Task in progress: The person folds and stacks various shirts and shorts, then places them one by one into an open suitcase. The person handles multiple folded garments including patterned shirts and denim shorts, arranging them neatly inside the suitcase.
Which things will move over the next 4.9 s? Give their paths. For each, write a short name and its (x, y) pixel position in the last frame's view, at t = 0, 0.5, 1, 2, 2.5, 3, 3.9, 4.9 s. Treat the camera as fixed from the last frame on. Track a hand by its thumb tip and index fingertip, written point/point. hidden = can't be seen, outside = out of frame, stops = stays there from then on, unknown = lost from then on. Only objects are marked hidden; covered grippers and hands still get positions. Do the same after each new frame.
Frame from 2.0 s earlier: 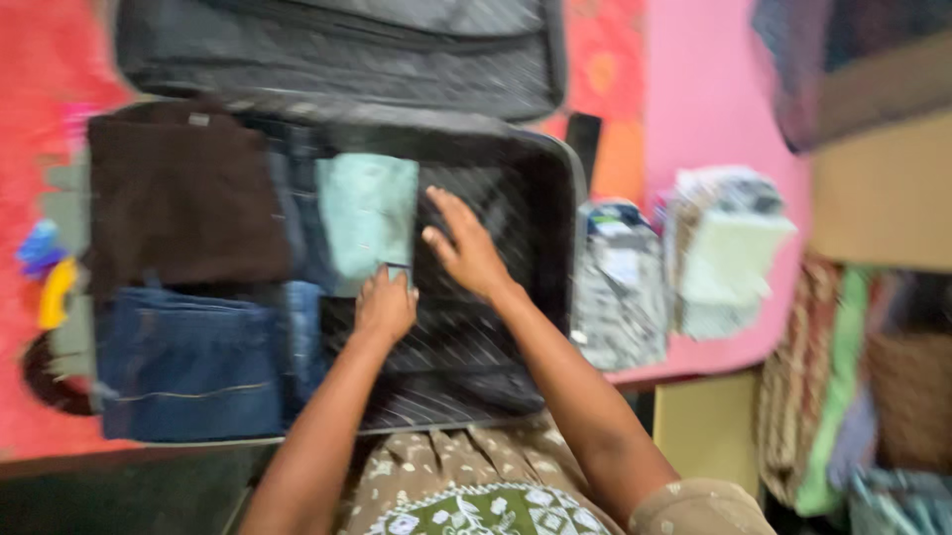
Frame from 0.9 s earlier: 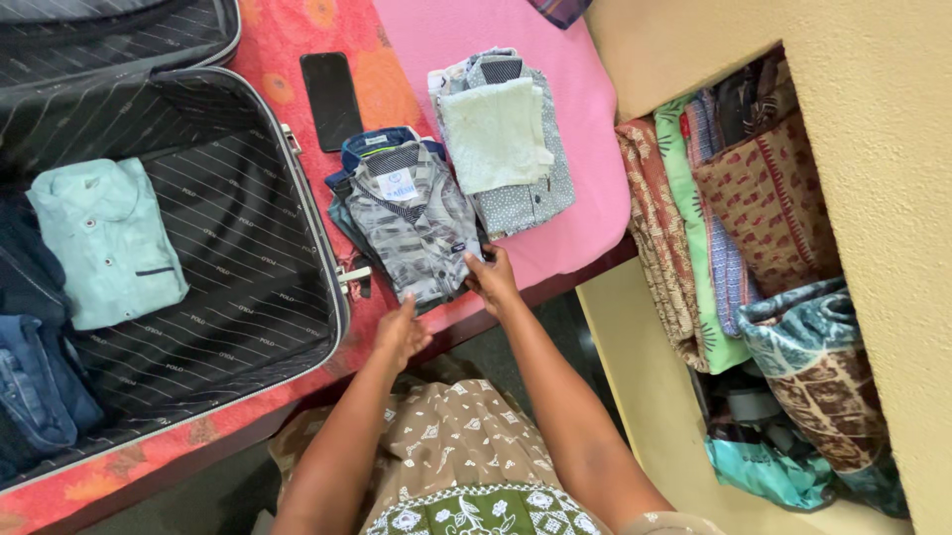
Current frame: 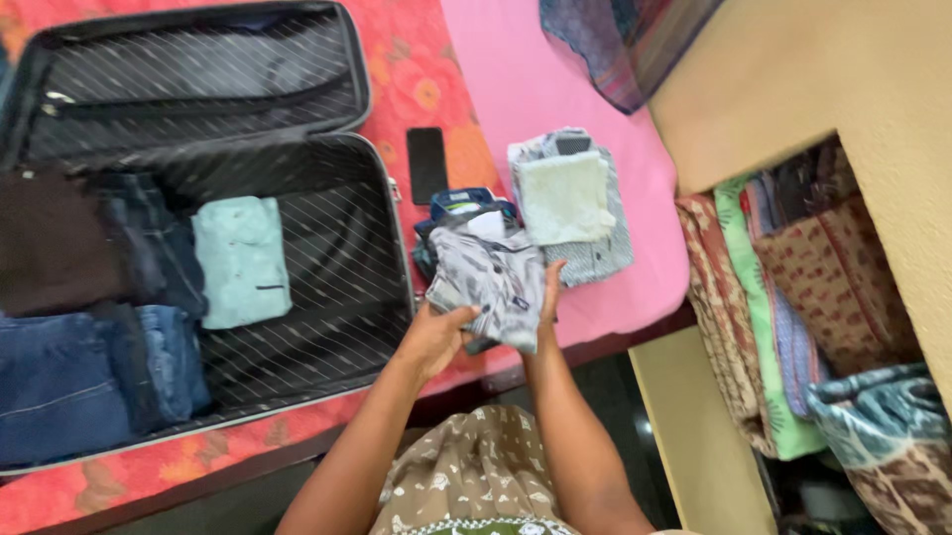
light grey patterned shirt: (488, 282) (280, 247) (230, 239) (245, 244) (206, 214) (205, 208) (177, 229) (177, 229)
dark camouflage shirt: (427, 250) (427, 250) (427, 250) (427, 250) (427, 250) (427, 250) (427, 250) (440, 264)
left hand: (477, 310)/(472, 282) (281, 312)/(281, 287) (256, 290)/(249, 289) (239, 330)/(249, 339) (276, 285)/(251, 252) (273, 289)/(249, 264) (348, 254)/(348, 244) (424, 318)/(423, 317)
right hand: (562, 260)/(514, 246) (334, 194)/(319, 188) (259, 211)/(260, 201) (271, 218)/(273, 211) (233, 229)/(239, 186) (218, 239)/(197, 212) (397, 209)/(398, 200) (521, 294)/(511, 299)

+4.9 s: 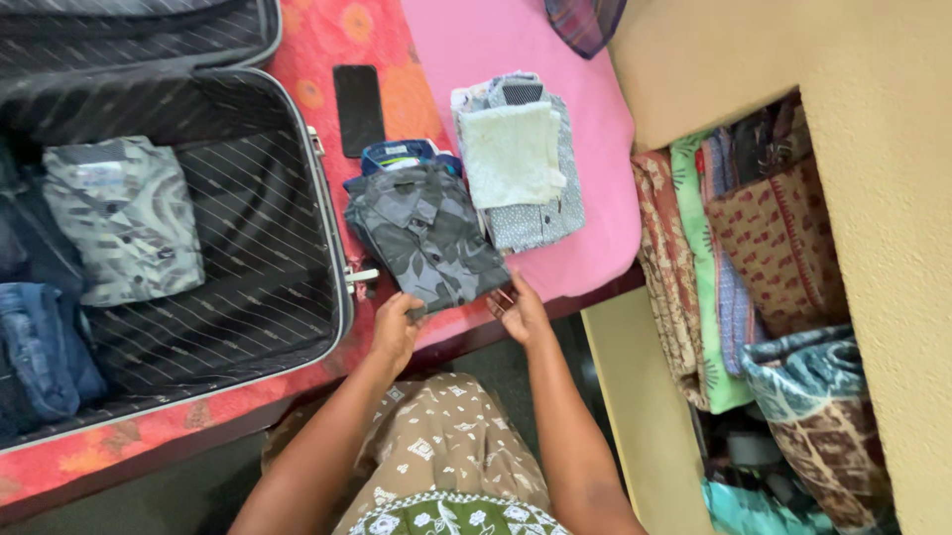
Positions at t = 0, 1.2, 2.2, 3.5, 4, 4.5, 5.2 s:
dark camouflage shirt: (427, 241) (174, 224) (221, 259) (241, 228) (231, 220) (207, 221) (222, 225)
left hand: (414, 301)/(412, 300) (80, 301)/(128, 258) (162, 297)/(200, 288) (226, 297)/(224, 319) (238, 276)/(231, 286) (205, 285)/(171, 306) (208, 252)/(177, 238)
right hand: (516, 268)/(504, 274) (157, 207)/(190, 123) (184, 195)/(146, 158) (167, 203)/(125, 170) (151, 243)/(135, 206) (228, 231)/(245, 191) (165, 248)/(137, 177)

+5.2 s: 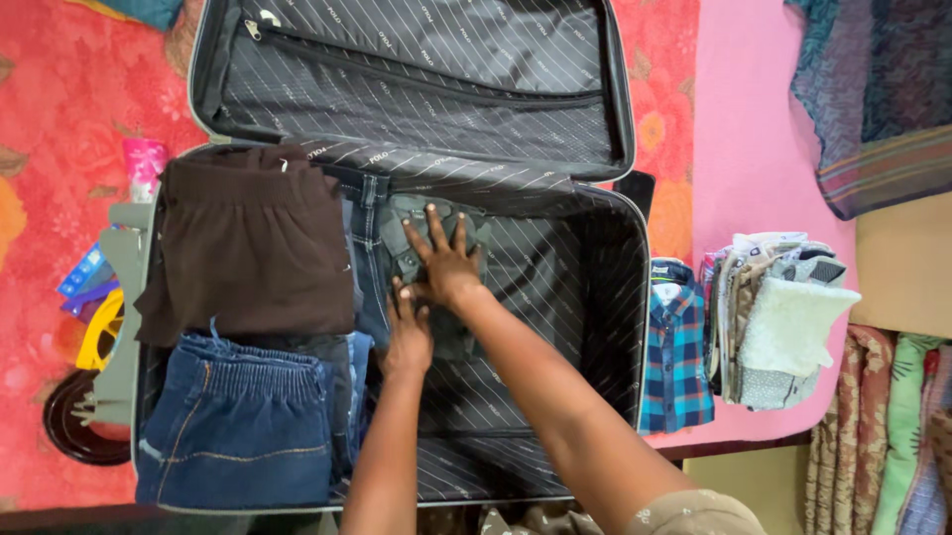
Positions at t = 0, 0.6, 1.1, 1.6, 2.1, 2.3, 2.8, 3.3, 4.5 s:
dark camouflage shirt: (434, 275) (410, 269) (400, 269) stops
blue plaid shirt: (675, 349) (675, 349) (637, 339) (597, 326) (659, 369) (668, 382) (683, 380) (564, 404) (406, 432)
left hand: (424, 304)/(397, 278) (453, 341)/(432, 312) (674, 433)/(678, 412) (581, 405)/(555, 390) (629, 390)/(636, 383) (663, 387)/(655, 374) (708, 451)/(705, 414) (540, 412)/(476, 358) (335, 421)/(372, 369)
right hand: (405, 300)/(404, 224) (501, 320)/(515, 276) (655, 393)/(668, 379) (652, 398)/(648, 390) (719, 433)/(708, 426) (732, 469)/(716, 437) (772, 421)/(723, 372) (643, 422)/(638, 354) outside

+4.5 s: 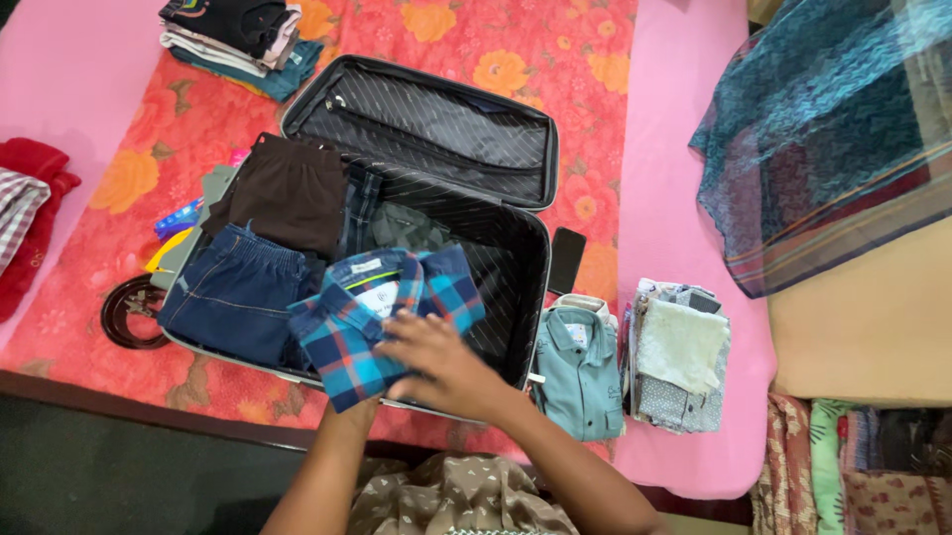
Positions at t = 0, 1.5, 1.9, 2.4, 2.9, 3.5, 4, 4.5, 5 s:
blue plaid shirt: (384, 320) (392, 342) (390, 345) (389, 353) (379, 353) (368, 347) (378, 364) (368, 347) (372, 351)
left hand: (333, 315)/(368, 290) (363, 332)/(357, 312) (372, 376)/(369, 379) (391, 352)/(387, 338) (398, 349)/(401, 351) (349, 379)/(364, 377) (407, 363)/(411, 360) (372, 386)/(376, 383) (388, 344)/(395, 327)
right hand: (392, 400)/(382, 347) (410, 377)/(416, 323) (418, 385)/(413, 353) (425, 387)/(428, 370) (437, 357)/(441, 361) (422, 354)/(429, 346) (429, 362)/(434, 360) (405, 354)/(401, 358) (399, 328)/(384, 352)

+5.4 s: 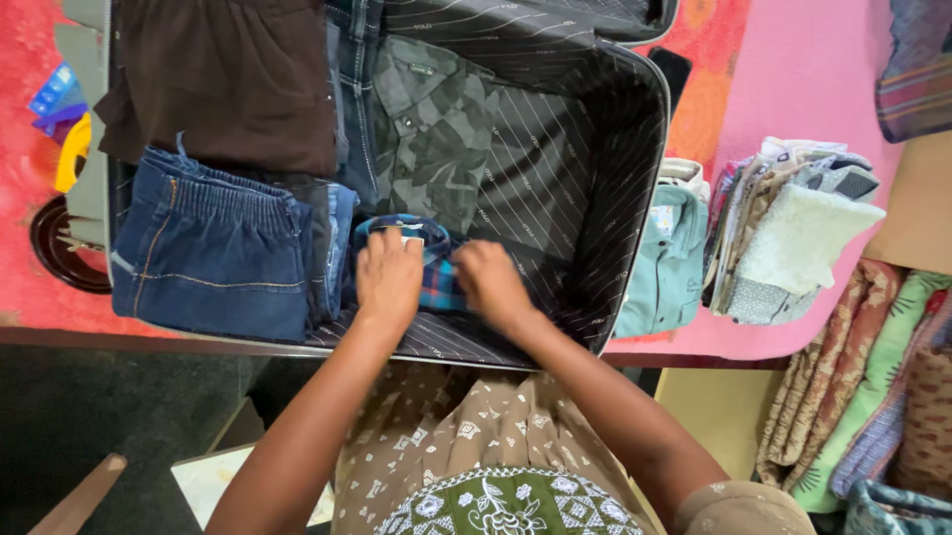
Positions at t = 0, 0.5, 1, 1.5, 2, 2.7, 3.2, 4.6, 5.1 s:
blue plaid shirt: (416, 267) (413, 264) (446, 265) (445, 254) stops
teal collared shirt: (663, 259) (663, 259) (663, 259) (637, 246) (589, 232) (629, 255) (702, 309) (434, 296) (459, 142)
left hand: (410, 260)/(412, 249) (399, 293)/(414, 237) (465, 299)/(463, 281) (703, 333)/(689, 321) (589, 324)/(576, 318) (638, 323)/(619, 314) (748, 339)/(745, 319) (419, 327)/(434, 307) (442, 155)/(443, 113)
right hand: (461, 275)/(454, 259) (437, 303)/(407, 264) (493, 295)/(495, 264) (720, 320)/(709, 315) (643, 325)/(637, 319) (694, 312)/(689, 295) (803, 467)/(774, 401) (542, 271)/(482, 287) (498, 142)/(531, 88)

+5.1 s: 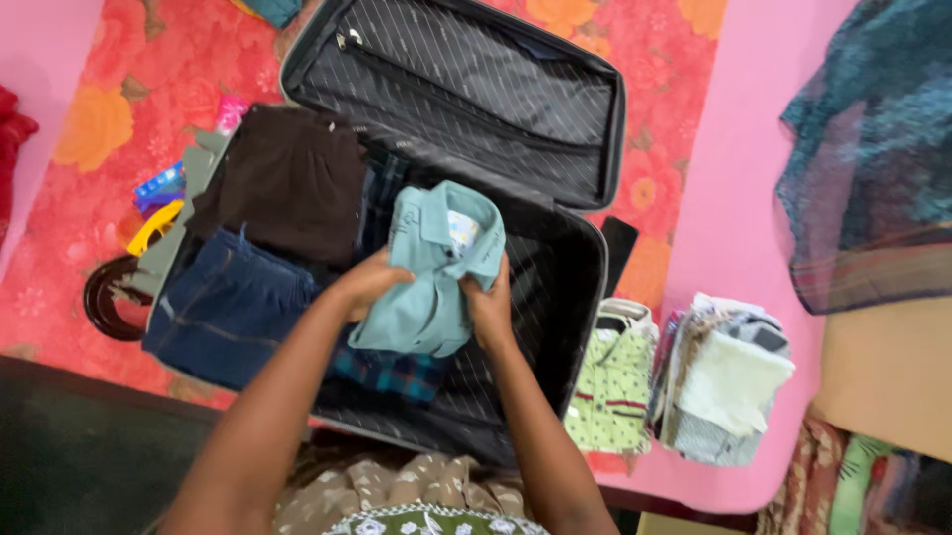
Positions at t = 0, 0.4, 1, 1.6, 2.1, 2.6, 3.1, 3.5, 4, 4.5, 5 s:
teal collared shirt: (431, 270) (436, 261) (438, 245) (448, 255) (434, 256) (397, 233) (397, 233) (397, 233) (397, 233) (397, 233) hidden
lime green dotted shirt: (611, 386) (611, 386) (611, 386) (611, 386) (611, 386) (611, 386) (611, 386) (608, 402) (634, 503) (555, 360) (379, 250)
left hand: (413, 279)/(419, 248) (420, 260)/(436, 228) (445, 289)/(438, 253) (436, 321)/(396, 277) (419, 320)/(419, 278) (599, 416)/(604, 393) (553, 445)/(539, 424) (567, 434)/(565, 434) (630, 516)/(636, 518) (470, 390)/(467, 361) (327, 279)/(336, 250)
right hand: (458, 273)/(486, 236) (445, 254)/(473, 228) (417, 247)/(427, 203) (405, 253)/(415, 203) (421, 310)/(433, 273) (636, 390)/(639, 376) (582, 470)/(578, 462) (603, 463)/(595, 456) (643, 461)/(606, 442) (599, 352)/(673, 314) (412, 265)/(429, 226)

